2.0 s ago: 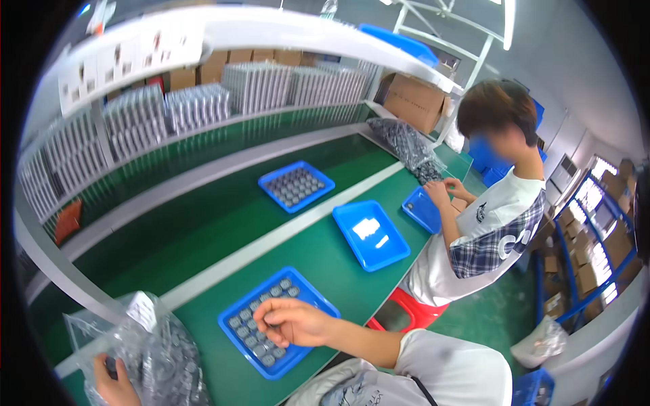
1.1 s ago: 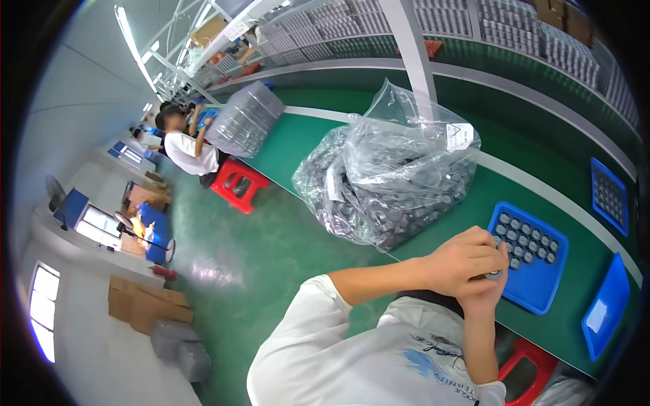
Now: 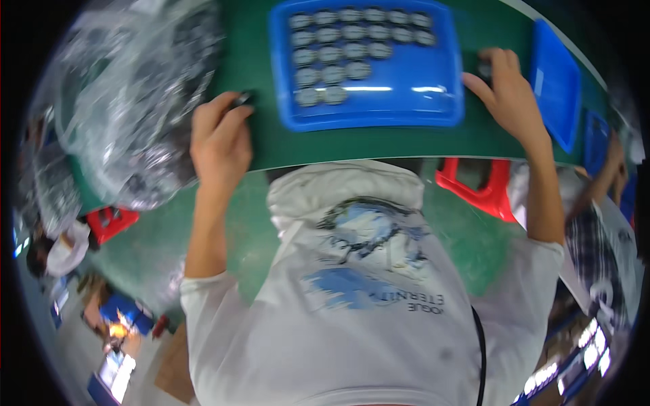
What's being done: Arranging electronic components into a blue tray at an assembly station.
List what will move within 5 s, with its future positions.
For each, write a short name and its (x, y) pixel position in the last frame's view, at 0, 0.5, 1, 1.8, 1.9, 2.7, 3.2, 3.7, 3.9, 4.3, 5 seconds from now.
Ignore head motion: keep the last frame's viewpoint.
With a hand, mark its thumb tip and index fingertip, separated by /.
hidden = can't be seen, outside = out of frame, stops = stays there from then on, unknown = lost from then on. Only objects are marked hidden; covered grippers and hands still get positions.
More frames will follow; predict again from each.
handful of gray components: (485, 70) (497, 76) hidden hidden hidden hidden hidden hidden hidden (407, 98) hidden
gray oval component: (244, 98) (256, 107) (247, 101) (242, 98) (244, 99) (366, 90) (368, 88) hidden hidden hidden hidden
gray oval component: hidden (477, 73) (481, 72) (472, 78) (465, 80) (380, 71) (380, 69) hidden hidden hidden (380, 75)
gray oval component: hidden hidden hidden hidden hidden hidden hidden hidden hidden (368, 74) (348, 105)
left hand: (238, 120)/(245, 109) (252, 133)/(249, 119) (242, 115)/(239, 107) (249, 106)/(244, 100) (246, 109)/(243, 103) (356, 97)/(359, 91) (356, 96)/(358, 90) (396, 128)/(395, 87) (413, 130)/(420, 102) (366, 87)/(362, 73) (338, 103)/(335, 86)
right hand: (469, 75)/(486, 56) (477, 82)/(494, 71) (493, 84)/(490, 74) (485, 95)/(484, 87) (478, 98)/(476, 89) (396, 84)/(394, 75) (393, 80)/(392, 71) (392, 109)/(373, 79) (401, 114)/(382, 77) (379, 99)/(384, 78) (362, 127)/(362, 121)

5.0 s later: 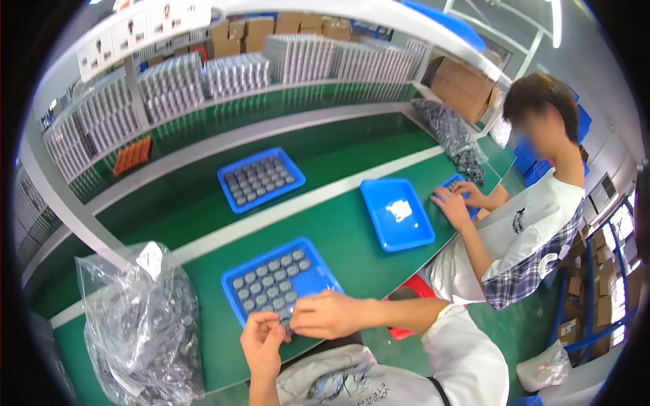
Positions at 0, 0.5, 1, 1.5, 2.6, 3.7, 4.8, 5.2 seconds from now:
handful of gray components: hidden hidden hidden (355, 257) (378, 257) (366, 258) hidden hidden
gray oval component: (287, 323) (313, 296) (316, 316) (303, 305) stops
gray oval component: hidden hidden hidden hidden hidden (350, 257) (309, 279) (305, 278)
left hand: (282, 324)/(276, 315) (229, 325)/(227, 321) (251, 336)/(247, 333) (277, 327)/(260, 295) (265, 318)/(253, 288) (241, 326)/(230, 314) stops
right hand: (300, 331)/(299, 328) (326, 299)/(324, 296) (327, 318)/(327, 313) (355, 245)/(343, 247) (364, 267)/(369, 254) (354, 263)/(356, 256) (323, 280)/(320, 277) (319, 279)/(316, 276)

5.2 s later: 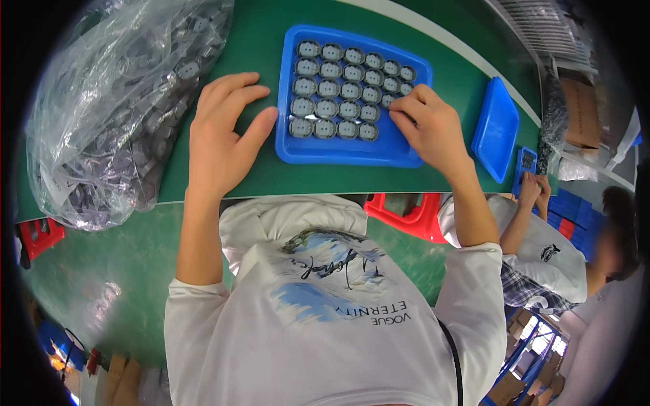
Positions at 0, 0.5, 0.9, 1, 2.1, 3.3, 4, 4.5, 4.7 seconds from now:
handful of gray components: hidden hidden (352, 153) (357, 156) hidden hidden hidden hidden (451, 169)
gray oval component: hidden hidden hidden hidden (345, 147) (412, 103) (404, 104) (401, 108) (416, 104)
left hand: (270, 113)/(263, 89) (255, 116)/(249, 99) (354, 165)/(355, 148) (350, 163)/(348, 151) (334, 158)/(330, 160) (254, 116)/(252, 111) (252, 121)/(251, 118) (241, 131)/(240, 126) (332, 175)/(333, 156)
right hand: (397, 114)/(398, 108) (398, 123)/(397, 109) (342, 151)/(343, 110) (338, 157)/(347, 110) (351, 171)/(357, 158) (417, 119)/(419, 113) (407, 117)/(411, 118) (408, 122)/(412, 114) (470, 140)/(439, 138)

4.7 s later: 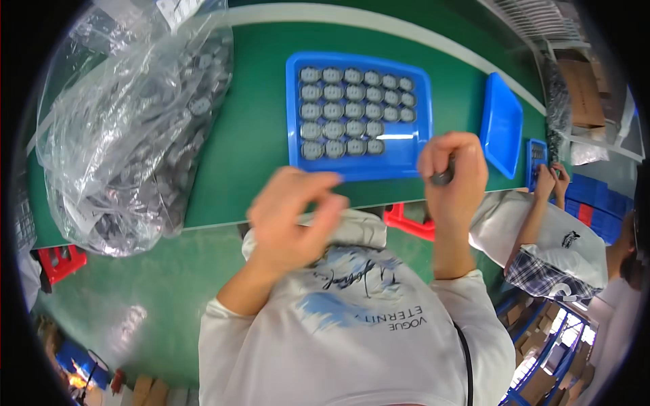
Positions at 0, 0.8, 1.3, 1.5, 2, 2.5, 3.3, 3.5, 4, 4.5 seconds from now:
handful of gray components: (443, 173) (449, 144) (442, 166) hidden hidden hidden hidden hidden hidden hidden
gray oval component: hidden hidden (253, 148) (245, 150) (347, 156) (391, 140) (383, 135) stops
gray oval component: hidden hidden hidden (433, 158) (437, 151) (440, 148) (394, 134) (390, 136) (397, 132) (397, 132)
left hand: (334, 195)/(332, 178) (249, 142)/(244, 140) (250, 160)/(248, 144) (239, 162)/(240, 147) (341, 168)/(347, 160) (383, 146)/(380, 143) (374, 139)/(376, 134) (364, 141)/(363, 130) (91, 117)/(92, 113) (148, 116)/(147, 108)
right hand: (456, 142)/(428, 146) (442, 137)/(442, 119) (439, 167)/(440, 138) (443, 164)/(450, 150) (435, 160)/(440, 153) (438, 154)/(443, 149) (402, 141)/(401, 136) (397, 144)/(397, 139) (442, 122)/(446, 117) (425, 120)/(426, 119)

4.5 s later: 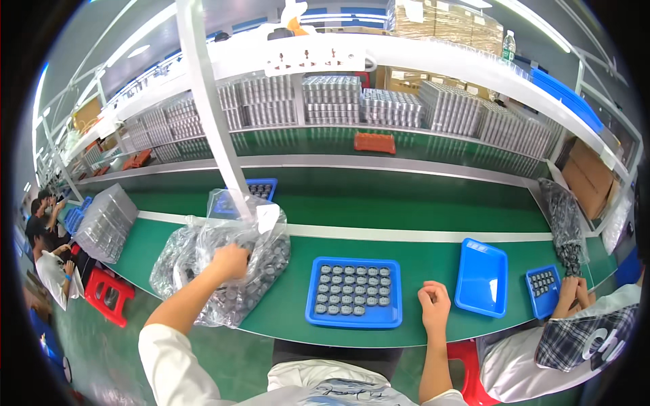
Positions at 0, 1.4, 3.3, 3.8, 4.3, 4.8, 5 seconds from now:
gray oval component: hidden (421, 306) (398, 311) (387, 311) stops
gray oval component: hidden hidden (301, 307) (276, 331) (277, 324) (347, 319) (374, 315)
left hand: (241, 265)/(241, 261) (243, 254)/(238, 251) (290, 298)/(287, 291) (284, 332)/(284, 315) (284, 327)/(281, 322) (373, 321)/(367, 319) (373, 321)/(370, 317)
right hand: (421, 293)/(422, 292) (417, 311)/(422, 309) (404, 318)/(405, 313) (393, 319)/(394, 316) (410, 312)/(413, 306) (429, 303)/(430, 299) (431, 304)/(431, 301)

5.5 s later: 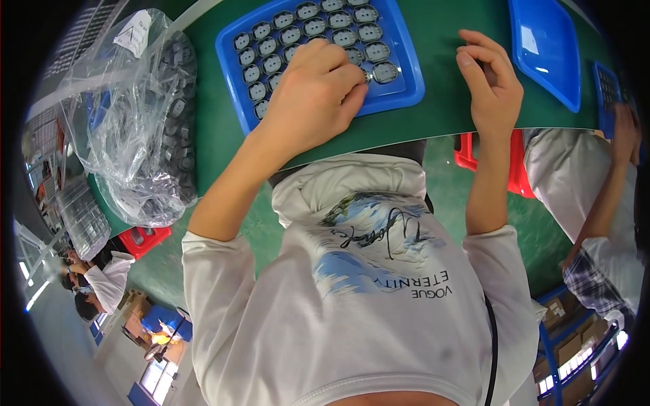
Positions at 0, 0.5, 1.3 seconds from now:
blue plastic tray: (320, 61) (318, 62) outside
gray oval component: (312, 93) (312, 93) outside
gray oval component: (331, 67) (331, 67) outside
gray oval component: (337, 87) (337, 87) outside
gray oval component: (345, 38) (345, 38) outside
gray oval component: (371, 32) (371, 32) outside
gray oval component: (352, 57) (352, 57) outside
gray oval component: (377, 52) (377, 52) outside
gray oval component: (385, 72) (385, 72) outside
gray oval component: (365, 77) (360, 81) outside
left hand: (359, 88)/(360, 80) (234, 95)/(212, 74) outside
right hand: (463, 55)/(462, 48) (398, 54)/(401, 41) outside

